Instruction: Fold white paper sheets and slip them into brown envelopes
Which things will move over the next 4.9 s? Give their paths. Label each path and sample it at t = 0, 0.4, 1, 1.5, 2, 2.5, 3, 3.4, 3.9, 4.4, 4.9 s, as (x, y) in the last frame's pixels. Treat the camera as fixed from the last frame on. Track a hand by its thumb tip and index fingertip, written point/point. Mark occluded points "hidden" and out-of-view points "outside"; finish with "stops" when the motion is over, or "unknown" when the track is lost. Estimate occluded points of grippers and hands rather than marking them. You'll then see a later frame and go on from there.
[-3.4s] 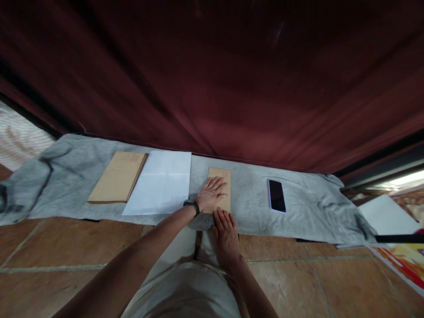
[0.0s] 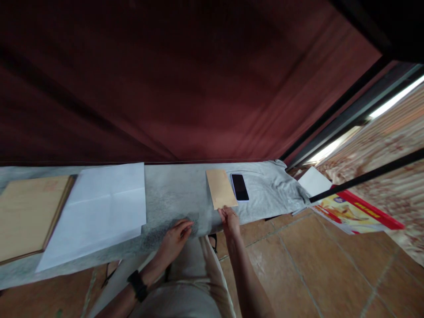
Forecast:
brown envelope: (212, 189) (222, 187) stops
white paper sheet: (103, 208) (103, 208) (103, 208) (103, 208) (103, 208) (105, 209) (172, 205) (172, 202) (177, 200) stops
left hand: (189, 229)/(195, 226) (188, 234)/(194, 229) (188, 236)/(194, 231) (153, 228)/(151, 215) (131, 235)/(118, 224) (125, 238)/(111, 221) (158, 235)/(161, 219) (182, 214)/(183, 202) (186, 211)/(185, 199) (182, 218)/(182, 204) (174, 234)/(175, 218)

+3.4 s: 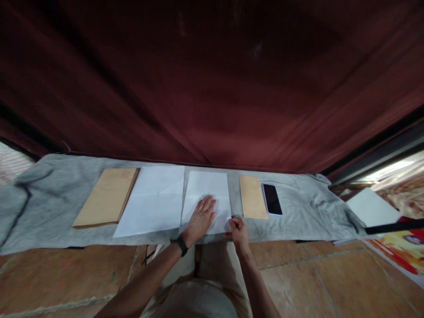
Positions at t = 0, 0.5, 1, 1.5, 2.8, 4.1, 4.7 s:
left hand: (215, 214)/(216, 202) (218, 212)/(218, 200) (215, 218)/(215, 204) (207, 232)/(209, 216) (205, 236)/(209, 219) (203, 187)/(200, 177) (202, 236)/(206, 220)
right hand: (228, 218)/(231, 222) (233, 217)/(234, 221) (235, 219)/(233, 222) (236, 220)/(234, 220) (212, 190)/(209, 182) (212, 211)/(212, 199) (214, 211)/(213, 200)

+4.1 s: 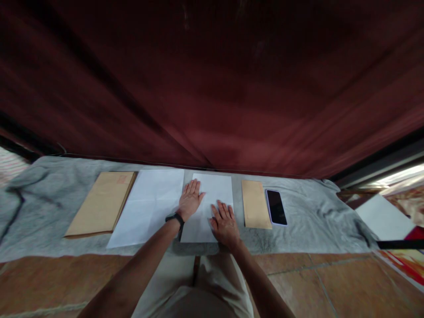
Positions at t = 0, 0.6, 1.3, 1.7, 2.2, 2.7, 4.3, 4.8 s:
white paper sheet: (209, 206) (209, 206) (209, 205) (211, 212) (213, 208) (213, 203) (214, 197) (214, 197)
left hand: (203, 193)/(201, 183) (201, 248)/(206, 230) (195, 239)/(204, 235) (187, 242)/(194, 239) (189, 221)/(188, 226) (190, 210)/(189, 216) (195, 190)/(192, 190) (195, 189)/(192, 190)
right hand: (212, 220)/(212, 207) (215, 220)/(213, 208) (229, 239)/(221, 232) (233, 243)/(229, 239) (235, 228)/(232, 229) (234, 214)/(233, 219) (233, 194)/(237, 197) (234, 194)/(237, 192)

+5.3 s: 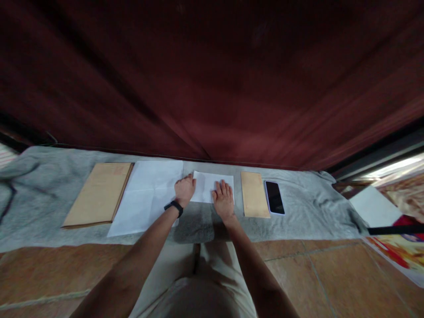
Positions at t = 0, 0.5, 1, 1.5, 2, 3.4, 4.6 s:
white paper sheet: (212, 187) (212, 188) (212, 188) (212, 188) (212, 188) (215, 198) (214, 197)
left hand: (193, 180)/(191, 180) (212, 194)/(212, 184) (210, 193)/(208, 182) (218, 189)/(216, 178) (205, 190)/(201, 178) (204, 217)/(206, 205) (214, 233)/(215, 216)
right hand: (214, 193)/(216, 183) (217, 190)/(217, 183) (219, 187)/(221, 178) (223, 189)/(225, 179) (222, 189)/(225, 180) (228, 204)/(227, 208) (207, 189)/(203, 181)

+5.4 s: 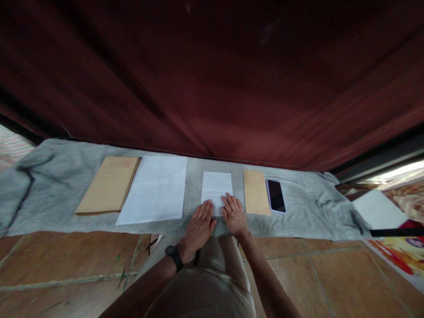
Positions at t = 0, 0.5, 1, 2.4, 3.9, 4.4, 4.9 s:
left hand: (214, 220)/(214, 206) (207, 219)/(214, 209) (210, 213)/(220, 206) (204, 194)/(202, 197) (205, 183)/(202, 184) (204, 183)/(201, 181) (213, 201)/(215, 190)
right hand: (223, 210)/(222, 198) (227, 215)/(227, 201) (224, 217)/(223, 205) (231, 198)/(231, 202) (230, 186)/(233, 184) (219, 196)/(221, 186) (219, 194)/(220, 185)

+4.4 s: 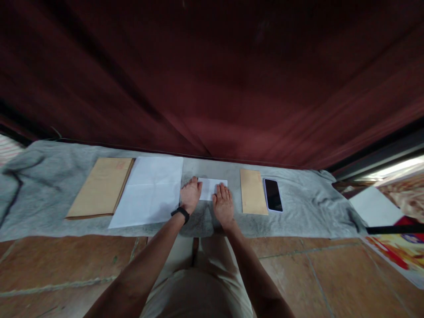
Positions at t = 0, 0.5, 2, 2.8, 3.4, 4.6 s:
left hand: (200, 184)/(197, 182) (209, 202)/(211, 191) (208, 193)/(203, 180) unknown
right hand: (215, 196)/(218, 186) (215, 195)/(216, 185) (218, 193)/(222, 183) (211, 201)/(214, 190) (224, 192)/(217, 192) (216, 200)/(216, 190)

